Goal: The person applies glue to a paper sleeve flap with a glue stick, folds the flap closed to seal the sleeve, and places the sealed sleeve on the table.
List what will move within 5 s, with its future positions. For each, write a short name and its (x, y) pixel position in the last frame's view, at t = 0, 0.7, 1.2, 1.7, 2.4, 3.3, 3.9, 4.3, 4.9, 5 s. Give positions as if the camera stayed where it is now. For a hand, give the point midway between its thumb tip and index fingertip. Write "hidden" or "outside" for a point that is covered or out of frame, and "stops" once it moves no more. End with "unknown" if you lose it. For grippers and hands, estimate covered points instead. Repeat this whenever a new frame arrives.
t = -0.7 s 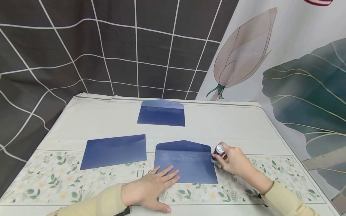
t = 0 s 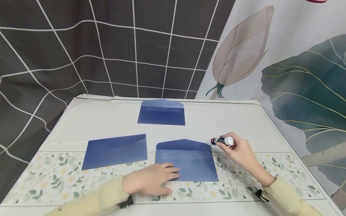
glue stick: (222, 141) (193, 128) (192, 132) (192, 142) (186, 145) (185, 147) (187, 146) (190, 146) (198, 146) (198, 146)
left hand: (179, 184) (176, 151) (176, 152) (175, 158) (184, 169) (180, 171) (179, 170) unknown
right hand: (221, 142) (197, 128) (196, 133) (195, 141) (189, 146) (188, 148) (191, 148) (194, 147) (202, 147) (202, 147)

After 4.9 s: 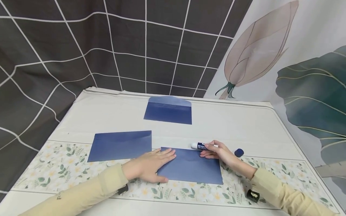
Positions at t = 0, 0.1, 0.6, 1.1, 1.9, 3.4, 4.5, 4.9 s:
glue stick: (204, 146) (205, 146) (204, 145) (204, 145) (205, 146) (209, 148) (223, 139) (223, 138)
left hand: (174, 168) (174, 168) (176, 164) (200, 174) (191, 174) (168, 164) (174, 159) (168, 155)
right hand: (208, 148) (209, 148) (209, 147) (208, 146) (208, 147) (214, 149) (228, 140) (230, 140)

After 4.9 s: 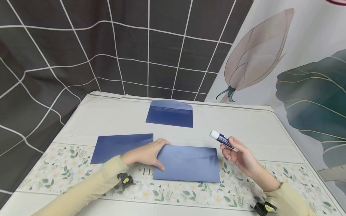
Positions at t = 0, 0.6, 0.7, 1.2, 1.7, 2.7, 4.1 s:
glue stick: (224, 140) (224, 148) (224, 148) (222, 152) (220, 152) (217, 158) (219, 156)
blue paper envelope: (188, 163) (134, 149) (130, 150) (124, 148) stops
blue paper envelope: (170, 114) (170, 114) (170, 114) (170, 114) (170, 114) (170, 115) (189, 141)
left hand: (170, 158) (123, 144) (118, 145) (112, 144) (125, 130) (154, 100) (169, 120)
right hand: (230, 142) (232, 150) (232, 151) (230, 154) (228, 154) (223, 159) (225, 158)

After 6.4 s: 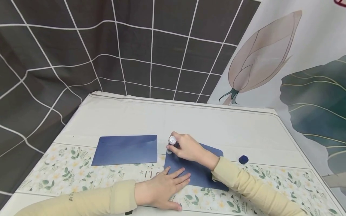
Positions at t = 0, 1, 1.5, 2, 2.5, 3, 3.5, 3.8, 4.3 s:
glue stick: (171, 145) (188, 146) (201, 148) (213, 149) (224, 151) (229, 149) (195, 143) (175, 145) (172, 148)
right hand: (171, 145) (187, 148) (200, 150) (213, 151) (224, 152) (231, 147) (194, 143) (174, 146) (172, 150)

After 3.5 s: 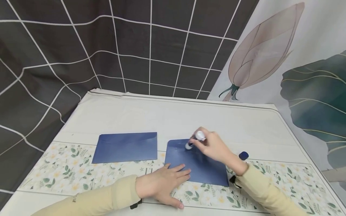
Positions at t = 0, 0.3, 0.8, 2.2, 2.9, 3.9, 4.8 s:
glue stick: (195, 140) (175, 143) (172, 145) (207, 150) (228, 153) (237, 139) (203, 128)
right hand: (194, 140) (174, 144) (173, 147) (207, 152) (227, 154) (239, 140) (207, 130)

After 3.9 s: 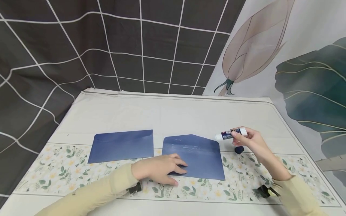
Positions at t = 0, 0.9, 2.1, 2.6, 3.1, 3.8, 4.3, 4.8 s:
glue stick: (231, 134) (199, 124) (197, 138) (197, 141) (197, 142) (197, 139) (196, 143) (198, 142)
left hand: (186, 180) (184, 146) (182, 153) (192, 164) (192, 166) (191, 167) (191, 167) (183, 164)
right hand: (234, 134) (202, 126) (200, 140) (200, 143) (200, 144) (201, 141) (201, 144) (202, 144)

